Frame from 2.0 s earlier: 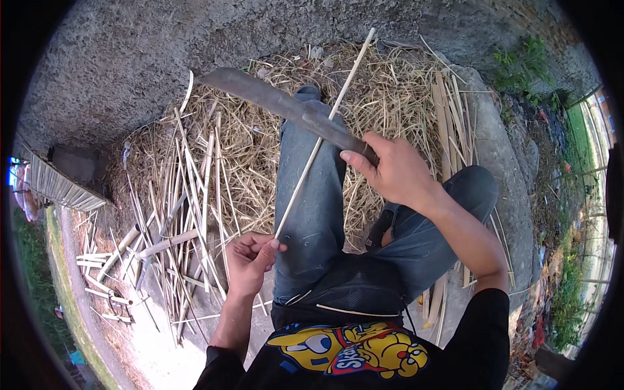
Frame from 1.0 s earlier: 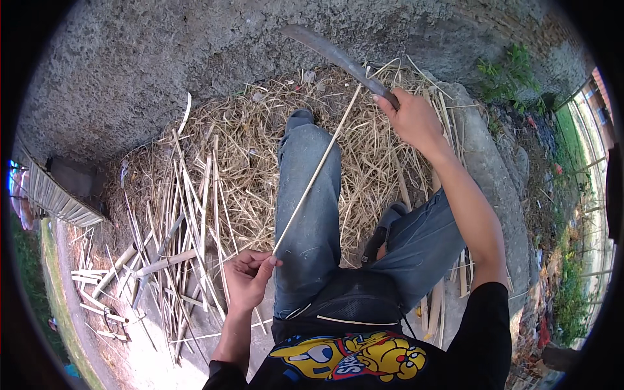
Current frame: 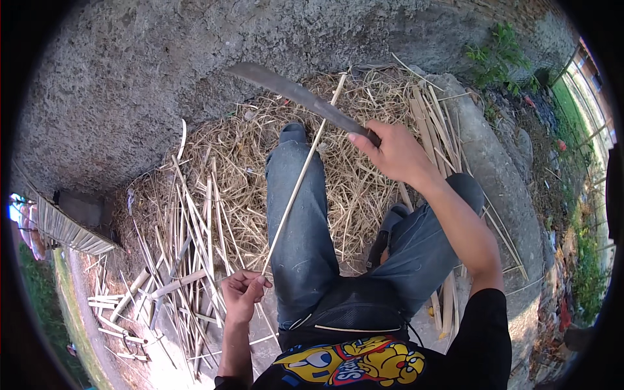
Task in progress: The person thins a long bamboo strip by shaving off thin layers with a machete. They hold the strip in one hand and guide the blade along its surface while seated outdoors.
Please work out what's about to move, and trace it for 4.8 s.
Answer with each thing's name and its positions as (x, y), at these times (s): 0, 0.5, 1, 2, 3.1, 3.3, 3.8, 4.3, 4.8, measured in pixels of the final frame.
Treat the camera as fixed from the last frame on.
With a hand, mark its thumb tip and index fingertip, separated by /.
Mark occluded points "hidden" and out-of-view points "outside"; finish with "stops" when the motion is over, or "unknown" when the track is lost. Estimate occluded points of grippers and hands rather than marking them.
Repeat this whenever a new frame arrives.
machete with wooden handle: (322, 107) (380, 62) (383, 83) (366, 80) (357, 107) (356, 107) (334, 128) (328, 128) (355, 107)
long thin bamboo strip: (303, 174) (291, 184) (303, 172) (284, 193) (287, 188) (298, 180) (320, 167) (329, 159) (328, 154)
left hand: (260, 275)/(262, 276) (252, 284)/(252, 285) (262, 272)/(264, 272) (244, 290)/(250, 293) (241, 271)/(251, 273) (241, 268)/(250, 271) (259, 251)/(266, 254) (271, 239)/(278, 243) (270, 238)/(276, 243)
right hand: (353, 133)/(372, 143) (391, 86)/(404, 105) (391, 101)/(393, 123) (375, 104)/(382, 122) (380, 118)/(369, 135) (371, 136)/(372, 146) (350, 171)/(358, 175) (341, 175)/(350, 177) (359, 150)/(365, 157)

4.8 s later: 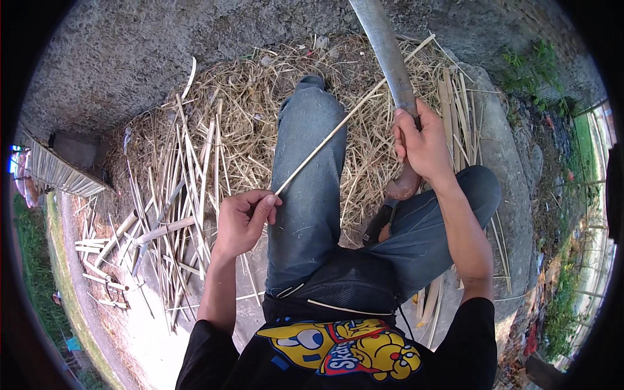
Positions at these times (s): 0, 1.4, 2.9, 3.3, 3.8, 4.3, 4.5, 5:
machete with wooden handle: (394, 68) (296, 128) (477, 84) (467, 93) (490, 103) stops
long thin bamboo strip: (353, 112) (325, 93) (414, 131) (417, 130) (413, 139) (405, 140) (403, 142) (397, 143)
left hand: (272, 194)/(278, 201) (267, 179)/(285, 180) (309, 212)/(313, 202) (363, 187)/(359, 174) (287, 211)/(283, 205) (277, 210)/(274, 205) (274, 209)/(271, 206) (255, 207)/(255, 206)
right hand: (390, 115)/(393, 124) (330, 195)/(344, 189) (428, 115)/(440, 109) (424, 120)/(435, 115) (454, 111)/(464, 108) (449, 109)/(462, 113) (451, 109)/(463, 113) (455, 106)/(462, 110)

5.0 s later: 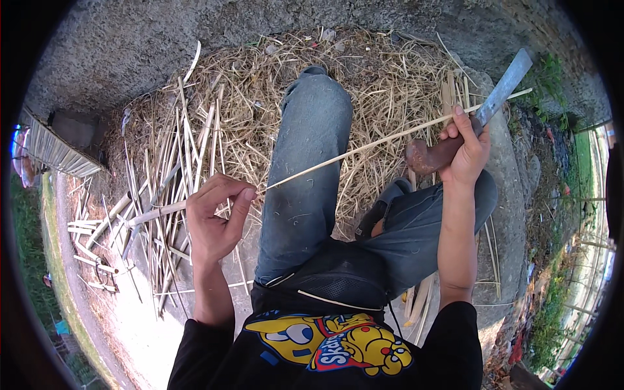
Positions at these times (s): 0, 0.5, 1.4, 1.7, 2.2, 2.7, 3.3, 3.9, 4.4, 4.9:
machete with wooden handle: (492, 101) (485, 101) (486, 90) (466, 83) (293, 132) (280, 184) (311, 99) (301, 111) (296, 110) (311, 83)
long thin bamboo strip: (398, 135) (392, 139) (409, 140) (403, 140) (327, 108) (304, 131) (306, 134) (306, 145) (299, 145) (294, 156)
left hand: (250, 189)/(250, 188) (276, 196)/(273, 185) (234, 251)/(301, 188) (349, 193)/(357, 170) (302, 163)/(312, 159) (275, 186)/(282, 201) (267, 202)/(284, 213) (268, 216)/(281, 228) (255, 229)/(268, 243) (247, 247)/(257, 261)
right hand: (458, 105)/(465, 109) (457, 104)/(460, 108) (437, 109)/(454, 111) (416, 116)/(437, 111) (349, 167)/(355, 141) (319, 198)/(314, 154) (350, 151)/(372, 133) (352, 149)/(373, 135) (347, 150)/(366, 136) (353, 129)/(372, 118)

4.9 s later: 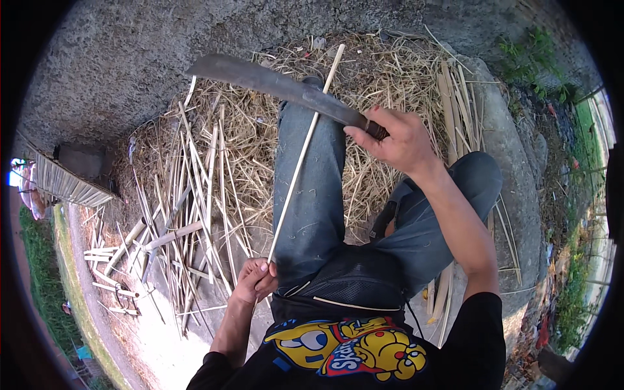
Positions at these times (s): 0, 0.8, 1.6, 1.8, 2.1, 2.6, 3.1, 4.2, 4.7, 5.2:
machete with wooden handle: (304, 95) (285, 191) (338, 69) (295, 191) (360, 58) (394, 20) (372, 105) stops
long thin bamboo strip: (298, 168) (300, 166) (309, 171) (316, 169) (321, 178) (305, 152) hidden outside outside outside
left hand: (261, 260)/(273, 273) (260, 257)/(272, 270) (265, 259)/(278, 271) (272, 251)/(286, 264) (275, 261)/(287, 271) (255, 253)/(269, 261) outside unknown
right hand: (351, 135)/(368, 121) (336, 187)/(347, 164) (366, 123)/(385, 112) (338, 183)/(346, 163) (371, 114)/(388, 102) (402, 51)/(421, 58) (409, 63)/(414, 49) (409, 90)/(405, 95) (419, 111)/(409, 117) (422, 122)/(415, 128)

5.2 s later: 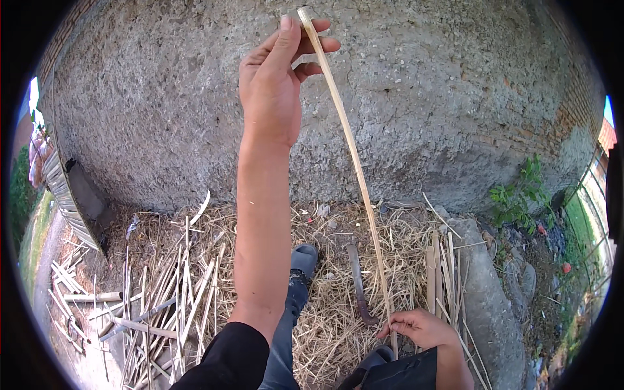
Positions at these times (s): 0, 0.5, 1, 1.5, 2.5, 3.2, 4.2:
long thin bamboo strip: (360, 175) (396, 188) (394, 187) (399, 191) (390, 192) (394, 197) (182, 261)
left hand: (288, 17)/(317, 20) (376, 52)/(382, 44) (367, 37)/(384, 55) (390, 47)/(396, 56) (367, 39)/(387, 63) (374, 44)/(393, 68) (171, 169)/(189, 160)
right hand: (392, 325)/(385, 328) (391, 325)/(383, 328) (390, 322)/(384, 323) (390, 322)/(384, 324) (389, 324)/(384, 327) (390, 328)/(387, 330) (415, 288)/(408, 293)

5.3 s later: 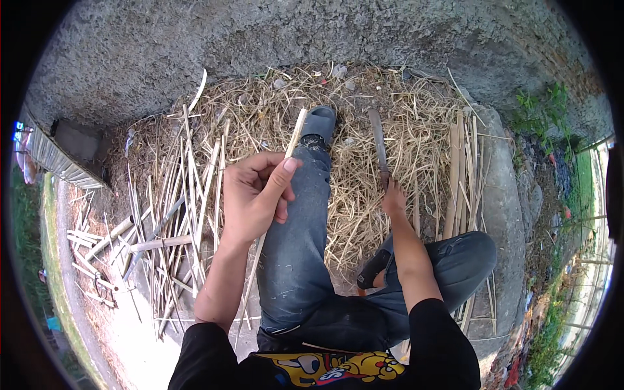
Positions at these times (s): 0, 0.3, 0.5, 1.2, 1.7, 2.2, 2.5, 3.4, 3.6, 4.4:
machete with wooden handle: (381, 154) (372, 159) (376, 148) (342, 128) (293, 191) (272, 225) (273, 217) (278, 190) (279, 198) (292, 166)
long thin bamboo strip: (263, 234) (256, 248) (264, 259) (254, 297) (262, 312) (262, 310) (262, 308) (265, 307) (262, 300) (266, 307)
left hand: (287, 157)/(295, 164) (269, 162)/(281, 157) (277, 178)/(288, 165) (260, 222)/(267, 207) (286, 236)/(295, 234) (287, 239)/(296, 238) (287, 242)/(296, 241) (287, 238)/(297, 239) (278, 232)/(293, 236) (282, 239)/(294, 242)
right hand: (381, 189)/(391, 174) (372, 185)/(379, 183) (373, 160)/(375, 169) (363, 199)/(368, 211) (340, 244)/(365, 227) (320, 245)/(347, 220) (325, 240)/(354, 221) (328, 237)/(360, 219) (322, 240)/(351, 216) (325, 216)/(358, 197)

